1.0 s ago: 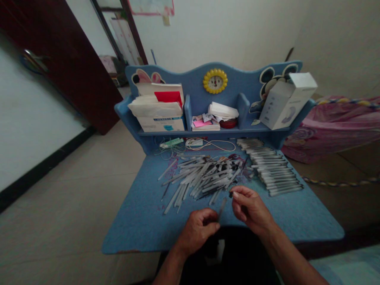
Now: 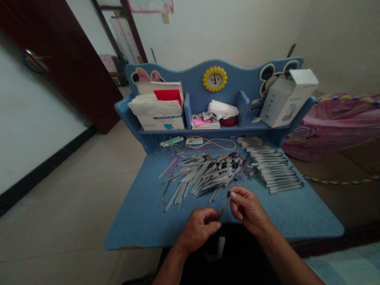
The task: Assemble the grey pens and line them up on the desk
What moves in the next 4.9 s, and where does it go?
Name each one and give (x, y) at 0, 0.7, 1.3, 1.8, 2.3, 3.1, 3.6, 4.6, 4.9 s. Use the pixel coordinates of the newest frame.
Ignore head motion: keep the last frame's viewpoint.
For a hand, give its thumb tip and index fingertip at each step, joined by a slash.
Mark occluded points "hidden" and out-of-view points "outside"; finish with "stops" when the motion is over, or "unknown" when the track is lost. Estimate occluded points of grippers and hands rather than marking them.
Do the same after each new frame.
grey pen: (223, 210) (222, 211) (223, 219) (224, 217) (225, 217) (228, 216) (229, 213) (257, 169) (253, 173)
small black pen cap: (229, 193) (229, 195) (232, 208) hidden hidden hidden hidden hidden hidden
left hand: (220, 226)/(218, 228) (220, 228)/(217, 229) (214, 233)/(215, 235) (214, 231)/(215, 233) (214, 230)/(216, 232) (216, 229)/(219, 232) (218, 223)/(221, 224) (212, 200)/(212, 204) (212, 198)/(213, 201)
right hand: (231, 193)/(230, 193) (230, 195)/(229, 196) (233, 209)/(232, 214) (234, 207)/(237, 215) (234, 206)/(235, 210) (236, 204)/(244, 216) (237, 199)/(243, 211) (262, 173)/(257, 174) (262, 178)/(260, 180)

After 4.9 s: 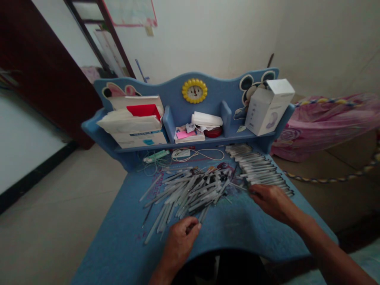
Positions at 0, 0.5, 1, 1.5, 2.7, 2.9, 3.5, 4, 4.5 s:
grey pen: (243, 189) (259, 207) (257, 209) (255, 216) (255, 249) (254, 250) (244, 234) (253, 177) (251, 159)
left hand: (200, 225)/(201, 228) (243, 185)/(242, 183) (236, 193)/(237, 196) (233, 206)/(234, 206) (238, 239)/(239, 245) (239, 240)/(238, 248) (234, 219)/(233, 225) (227, 200)/(226, 189) (213, 208)/(215, 208)
right hand: (253, 195)/(251, 197) (264, 218)/(261, 218) (262, 220)/(257, 216) (264, 227)/(257, 223) (269, 263)/(271, 274) (267, 264)/(269, 275) (252, 245)/(259, 259) (264, 183)/(260, 184) (263, 160)/(261, 163)

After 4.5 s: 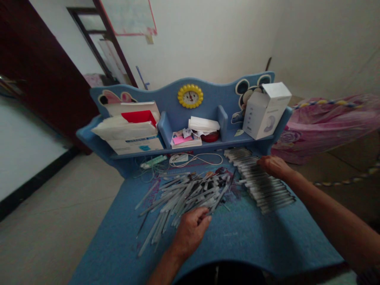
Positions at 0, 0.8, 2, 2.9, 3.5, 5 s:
left hand: (210, 217)/(212, 217) (217, 224)/(220, 224) (201, 226)/(203, 222) (210, 206)/(210, 204) (207, 205)/(209, 201) (196, 214)/(197, 215)
right hand: (263, 165)/(261, 168) (230, 201)/(230, 204) (228, 208)/(225, 204) (227, 206)/(224, 204) (227, 209)/(226, 206) (218, 223)/(216, 225)

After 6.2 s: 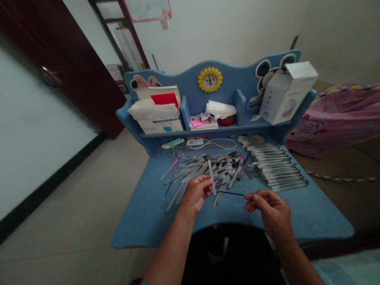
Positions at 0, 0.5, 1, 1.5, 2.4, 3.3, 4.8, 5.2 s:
grey pen: (211, 177) (203, 179) (209, 192) (205, 207) (206, 204) (208, 204) (208, 209) (208, 210)
thin dark pen refill: (233, 193) (231, 198) (216, 196) (205, 195) stops
small black pen cap: hidden hidden hidden hidden (235, 192) (226, 203) (229, 210) (229, 212)
left hand: (213, 181)/(212, 180) (205, 180)/(202, 180) (210, 193)/(207, 194) (203, 208)/(202, 207) (206, 206)/(204, 202) (209, 206)/(207, 203) (212, 210)/(208, 208) (212, 210)/(208, 208)
right hand: (253, 195)/(254, 199) (256, 211)/(254, 211) (229, 219)/(226, 221) (241, 186)/(239, 185) (237, 193)/(236, 189) (228, 207)/(227, 203) (228, 215)/(226, 214) (228, 216)/(227, 216)

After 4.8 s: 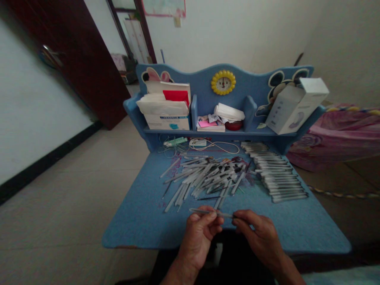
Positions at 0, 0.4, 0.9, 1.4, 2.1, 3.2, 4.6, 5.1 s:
right hand: (234, 221)/(231, 220) (234, 222)/(232, 222) (235, 226)/(232, 225) (236, 223)/(234, 228) (237, 223)/(238, 237) (237, 221)/(234, 228) (234, 218)/(236, 236) unknown

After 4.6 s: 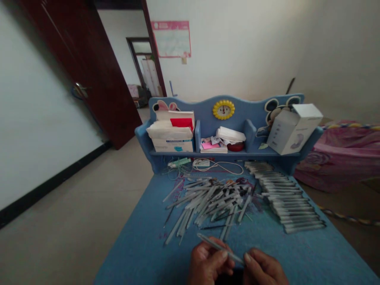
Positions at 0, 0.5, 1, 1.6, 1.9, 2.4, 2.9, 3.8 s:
grey pen: (221, 249) (224, 246) (242, 248) (287, 245) (286, 249) (282, 246) (273, 235) (260, 237)
left hand: (229, 249)/(226, 250) (227, 245)/(223, 245) (244, 245)/(239, 245) (250, 198)/(252, 198) (260, 190)/(262, 189) (254, 186)/(256, 184) (237, 193)/(232, 192) (237, 210)/(234, 212)

